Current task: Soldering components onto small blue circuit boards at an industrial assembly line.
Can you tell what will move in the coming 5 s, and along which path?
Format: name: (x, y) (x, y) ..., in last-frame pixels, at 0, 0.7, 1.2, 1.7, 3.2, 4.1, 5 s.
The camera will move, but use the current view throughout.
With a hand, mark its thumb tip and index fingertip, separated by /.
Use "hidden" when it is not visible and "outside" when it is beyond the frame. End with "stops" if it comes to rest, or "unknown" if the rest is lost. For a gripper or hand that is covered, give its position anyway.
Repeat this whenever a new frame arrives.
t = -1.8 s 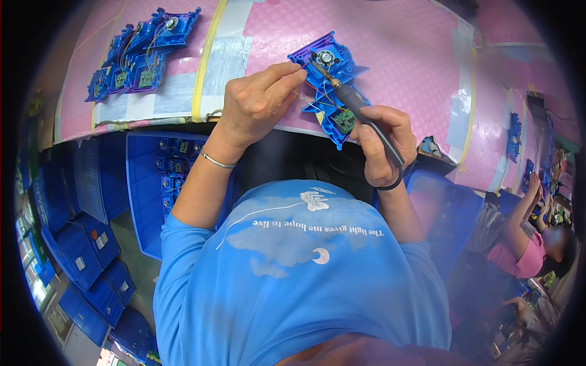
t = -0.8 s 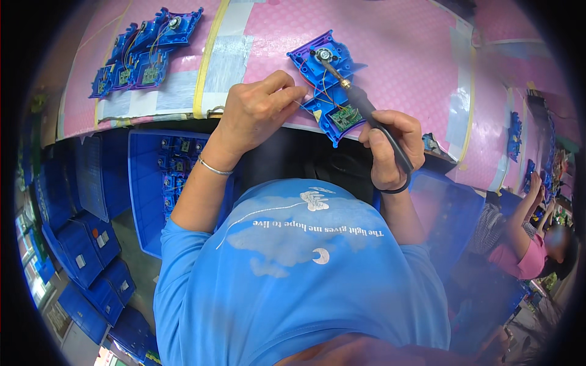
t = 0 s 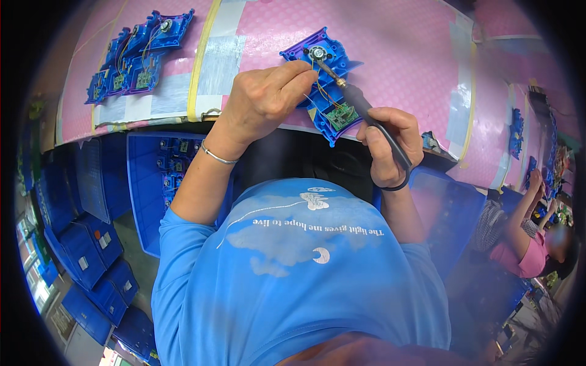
black soldering iron: (353, 96) (352, 95) (363, 97) (363, 97) (395, 111) (299, 31) (254, 17)
blue plastic housing with circuit board: (324, 86) (324, 86) (324, 86) (324, 86) (165, 44) (129, 52) (129, 52)
left hand: (307, 84)/(312, 75) (306, 84)/(311, 75) (304, 84)/(310, 76) (304, 85)/(312, 75) (148, 47)/(157, 41) (297, 78)/(297, 71) (260, 53)/(260, 44)
right hand: (372, 130)/(374, 110) (370, 129)/(373, 109) (381, 139)/(387, 113) (382, 138)/(387, 112) (407, 148)/(411, 125) (305, 96)/(326, 53) (508, 128)/(511, 123)

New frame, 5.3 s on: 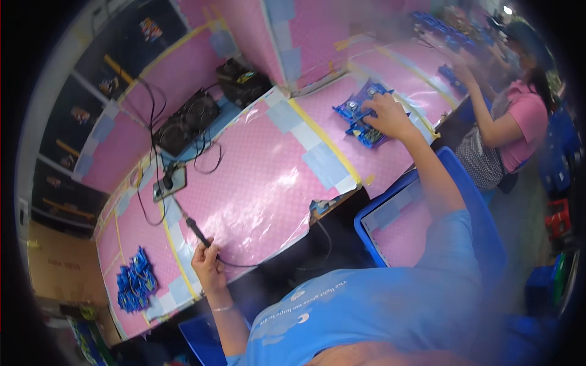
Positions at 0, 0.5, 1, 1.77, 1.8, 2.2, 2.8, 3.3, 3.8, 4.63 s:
black soldering iron: (192, 225) (202, 218) (221, 234) (237, 222) (236, 224) (227, 233) (230, 243) (231, 251) stops
blue plastic housing with circuit board: (359, 123) (256, 204) (215, 237) (229, 242) (228, 244) stops
blue plastic housing with circuit board: (378, 99) (262, 171) (240, 205) stops
left hand: (214, 243)/(210, 237) (225, 244)/(221, 234) (244, 269)/(232, 251) (233, 256)/(226, 247) (232, 258)/(225, 248) (197, 258)/(202, 252) (208, 259)/(206, 261) stops
right hand: (369, 120)/(368, 112) (260, 201)/(258, 191) (248, 265)/(218, 267) (257, 276)/(250, 248) (257, 277)/(249, 250) (248, 265)/(243, 251) (255, 261)/(240, 252) (255, 263)/(240, 258) stops

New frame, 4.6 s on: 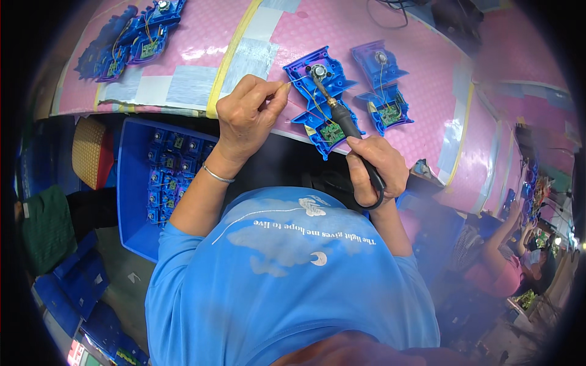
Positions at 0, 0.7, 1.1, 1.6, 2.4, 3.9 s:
thin solder wire: (298, 80) (299, 80) (294, 77) (294, 78) (290, 121) hidden
left hand: (286, 88)/(282, 86) (289, 88)/(286, 86) (284, 86)/(279, 84) (284, 87)/(280, 85) (280, 105)/(289, 95) unknown
right hand: (352, 154)/(353, 140) (355, 157)/(355, 144) (348, 153)/(344, 139) (345, 149)/(341, 133) stops

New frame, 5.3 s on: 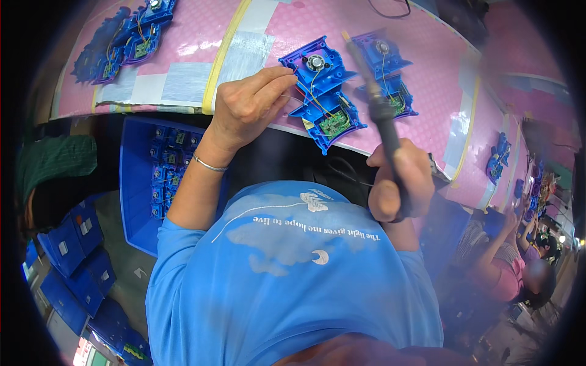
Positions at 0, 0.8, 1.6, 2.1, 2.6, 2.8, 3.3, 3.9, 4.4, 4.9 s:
black soldering iron: (382, 112) (362, 111) (345, 106) (354, 108) (359, 111) (367, 116) (388, 126) (395, 136) (429, 83) (375, 84)
blue plastic housing with circuit board: (321, 93) (321, 93) (321, 93) (321, 93) (321, 93) (321, 93) (330, 86) (181, 29) (165, 34) (165, 34)
blue plastic housing with circuit board: (387, 77) (387, 77) (387, 77) (387, 77) (387, 77) (387, 77) (387, 77) (387, 77) (384, 75) (335, 93)
thin solder wire: (295, 99) (304, 109) (303, 103) (304, 100) (303, 99) (289, 97) hidden hidden (359, 96) (311, 102)
left hand: (285, 91)/(292, 78) (292, 98)/(307, 87) (299, 91)/(308, 80) (299, 89)/(308, 79) (300, 90)/(308, 80) (291, 95)/(299, 83) (292, 98)/(312, 89) (149, 36)/(161, 28) (351, 92)/(371, 79) (312, 105)/(323, 92)
right hand: (378, 170)/(386, 135) (373, 145)/(378, 124) (354, 136)/(357, 119) (367, 141)/(371, 122) (371, 145)/(376, 124) (377, 151)/(384, 131) (387, 160)/(395, 145) (391, 163)/(396, 149) (381, 111)/(413, 94) (334, 138)/(366, 101)

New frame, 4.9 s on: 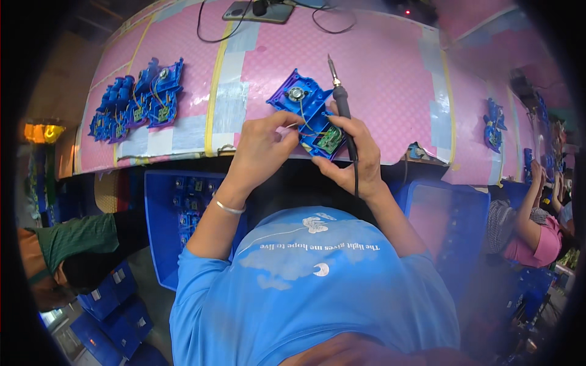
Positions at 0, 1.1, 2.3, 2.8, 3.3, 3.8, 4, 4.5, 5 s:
black soldering iron: (341, 96) (309, 135) (310, 133) (296, 134) stops
blue plastic housing with circuit board: (310, 115) (288, 124) stops
thin solder wire: (293, 129) (262, 116) (259, 114) (259, 116) (261, 115) (258, 136) (264, 148) (267, 141) (266, 142)
left hand: (294, 131)/(301, 118) (259, 122)/(247, 104) (256, 121)/(248, 108) (254, 124)/(247, 111) (259, 121)/(252, 105) (252, 134)/(253, 121) (264, 136)/(264, 127) (268, 131)/(268, 119) (267, 131)/(267, 119)
right hand: (320, 155)/(335, 114) (326, 167)/(314, 149) (328, 167)/(318, 148) (317, 160)/(303, 144) (316, 162)/(302, 145) (318, 160)/(306, 143) (320, 159)/(307, 143) unknown

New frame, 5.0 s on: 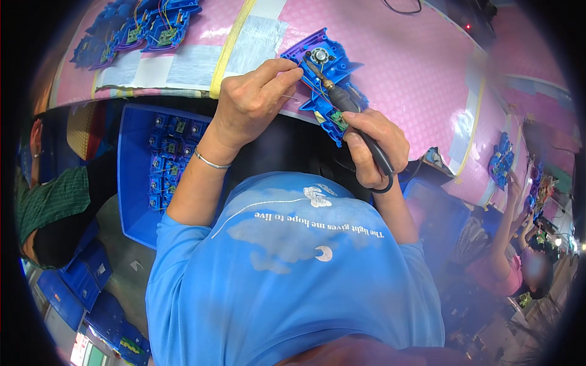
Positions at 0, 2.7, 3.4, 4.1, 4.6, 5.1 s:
black soldering iron: (339, 97) (352, 102) (351, 100) (357, 104) stops
thin solder wire: (290, 97) (304, 105) (305, 97) stops
left hand: (293, 85)/(300, 72) (304, 90)/(311, 79) (305, 84)/(314, 73) (304, 85)/(314, 72) (305, 86)/(312, 77) (304, 86)/(310, 76)
right hand: (353, 134)/(348, 112) (364, 141)/(362, 119) (364, 137)/(361, 115) (369, 143)/(367, 121) stops

